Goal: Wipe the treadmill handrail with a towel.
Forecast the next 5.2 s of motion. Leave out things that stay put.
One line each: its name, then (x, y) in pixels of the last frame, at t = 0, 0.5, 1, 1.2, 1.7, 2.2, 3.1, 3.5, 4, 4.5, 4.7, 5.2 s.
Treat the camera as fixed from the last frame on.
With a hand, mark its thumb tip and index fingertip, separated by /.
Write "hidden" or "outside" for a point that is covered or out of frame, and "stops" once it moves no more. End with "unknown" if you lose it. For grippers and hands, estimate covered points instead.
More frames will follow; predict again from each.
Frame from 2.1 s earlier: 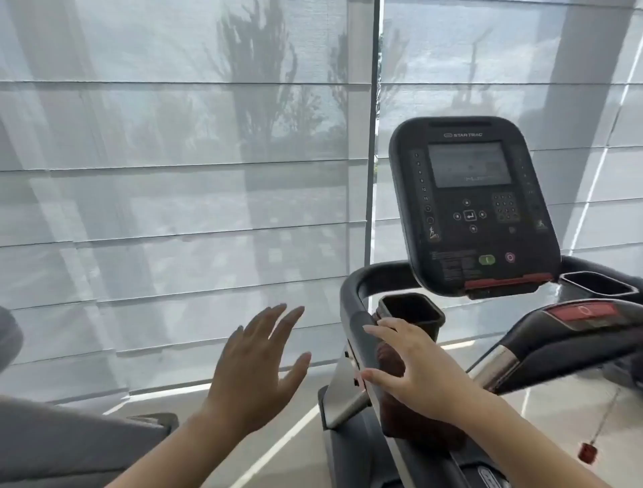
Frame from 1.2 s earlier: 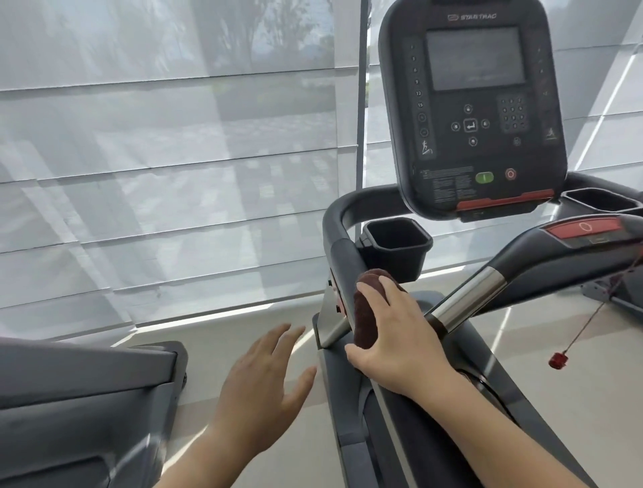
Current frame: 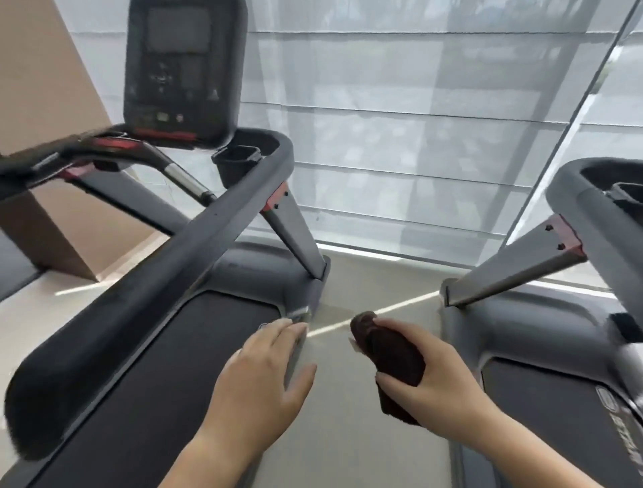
dark brown towel: (392, 362) outside outside outside outside outside outside outside (80, 127) (105, 106) (120, 128) (136, 135)
left hand: (312, 365)/(311, 315) (278, 474)/(276, 403) outside outside outside outside outside outside (72, 127)/(85, 127) (99, 124)/(110, 122) (112, 134)/(125, 131) (133, 140)/(148, 149)
right hand: (383, 379)/(370, 328) outside/(320, 428) outside outside outside outside outside outside (77, 139)/(101, 121) (102, 120)/(124, 103) (107, 145)/(121, 125) (129, 142)/(150, 134)

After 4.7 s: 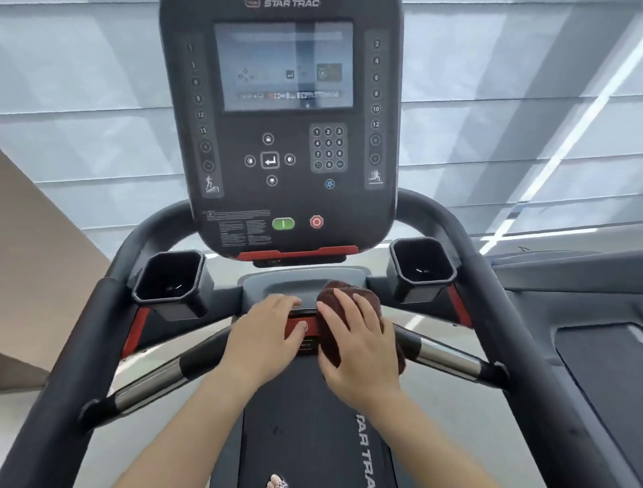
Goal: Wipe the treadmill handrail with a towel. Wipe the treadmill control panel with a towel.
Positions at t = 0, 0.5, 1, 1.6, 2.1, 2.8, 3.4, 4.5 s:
dark brown towel: (354, 324) (383, 327) (412, 332) (445, 343) (458, 353) (458, 353) (339, 318) (284, 324)
left hand: (307, 319)/(302, 296) (340, 315)/(341, 310) (370, 306)/(359, 320) (392, 313)/(376, 332) (390, 312)/(373, 329) (391, 312)/(373, 328) (265, 334)/(259, 316) (217, 357)/(217, 331)
right hand: (319, 348)/(321, 302) (357, 333)/(373, 301) (386, 336)/(403, 300) (418, 351)/(432, 314) (434, 358)/(447, 319) (443, 362)/(449, 323) (307, 329)/(319, 292) (249, 338)/(268, 289)

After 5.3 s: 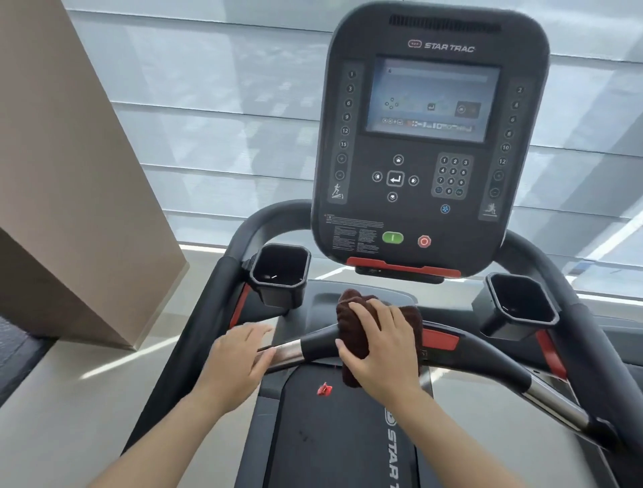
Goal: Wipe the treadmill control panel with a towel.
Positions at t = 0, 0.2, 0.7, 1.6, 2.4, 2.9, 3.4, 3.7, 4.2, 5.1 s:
dark brown towel: (368, 332) (322, 340) (294, 350) (285, 349) (274, 351) (258, 272) (267, 255) (268, 254) (268, 246) (285, 275)
left hand: (271, 349)/(271, 334) (227, 357)/(226, 342) (199, 360)/(201, 331) (199, 361)/(193, 327) (202, 358)/(197, 321) (224, 294)/(217, 268) (236, 262)/(226, 247) (238, 258)/(229, 242) stops
right hand: (338, 341)/(349, 307) (289, 352)/(298, 318) (266, 365)/(276, 332) (256, 363)/(268, 326) (245, 367)/(256, 332) (244, 266)/(257, 240) (247, 245)/(253, 225) (250, 256)/(254, 233) (254, 242)/(260, 225) (266, 286)/(275, 263)

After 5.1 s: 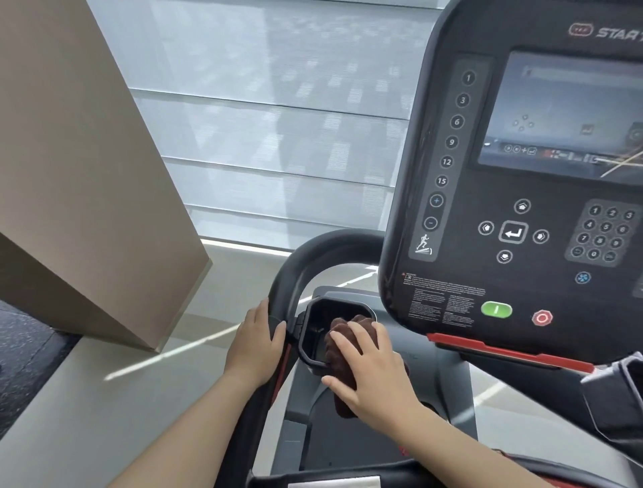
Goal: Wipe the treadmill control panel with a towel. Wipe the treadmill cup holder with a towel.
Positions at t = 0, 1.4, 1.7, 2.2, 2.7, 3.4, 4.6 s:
dark brown towel: (348, 357) (305, 349) (328, 352) (335, 343) (402, 377) outside outside
left hand: (283, 319)/(269, 295) (273, 313)/(269, 294) (274, 312)/(268, 294) (274, 313)/(268, 296) (301, 329)/(300, 301) outside/(642, 366) (586, 379)/(603, 347)
right hand: (324, 376)/(332, 334) (286, 370)/(294, 324) (316, 386)/(319, 338) (322, 360)/(331, 318) (386, 377)/(403, 334) outside outside/(638, 346)

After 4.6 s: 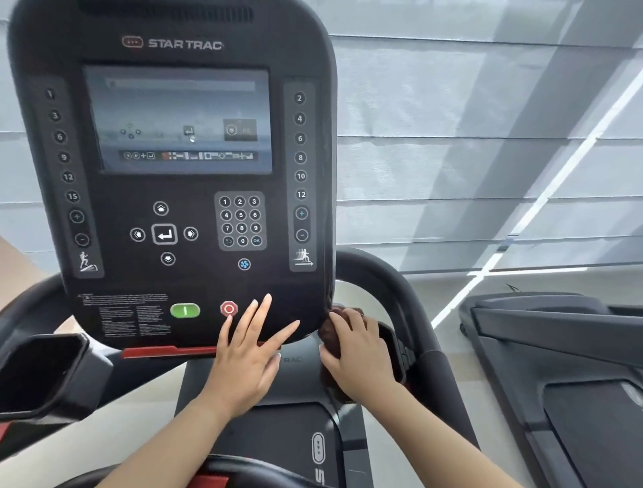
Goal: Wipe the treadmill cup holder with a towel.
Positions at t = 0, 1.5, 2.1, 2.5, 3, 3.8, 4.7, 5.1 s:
dark brown towel: (340, 345) (367, 389) (356, 387) (380, 390) (339, 375) (356, 397) (414, 412) outside
left hand: (275, 357)/(294, 322) (299, 384)/(301, 369) (287, 411)/(289, 406) (287, 413)/(289, 411) (279, 403)/(282, 402) (283, 409)/(285, 410) (286, 411)/(291, 409) (340, 459)/(343, 458)
right hand: (322, 343)/(331, 314) (349, 402)/(358, 360) (345, 430)/(347, 377) (358, 430)/(369, 380) (316, 432)/(321, 382) (346, 430)/(344, 388) (401, 408)/(415, 368) outside/(461, 467)

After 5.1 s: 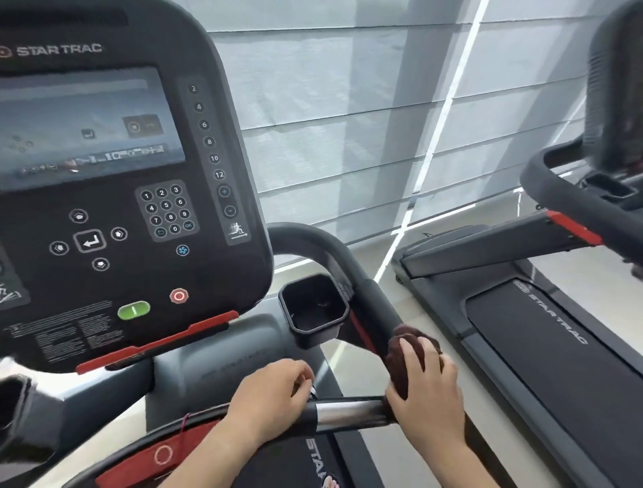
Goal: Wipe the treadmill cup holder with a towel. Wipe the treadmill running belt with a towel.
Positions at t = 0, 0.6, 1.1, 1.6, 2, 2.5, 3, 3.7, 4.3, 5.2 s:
dark brown towel: (407, 362) (448, 430) outside outside outside outside outside hidden hidden hidden
left hand: (311, 375)/(314, 376) (301, 405)/(297, 408) outside/(347, 467) outside outside outside outside unknown
right hand: (387, 392)/(400, 350) (424, 440)/(452, 404) outside outside outside outside outside unknown

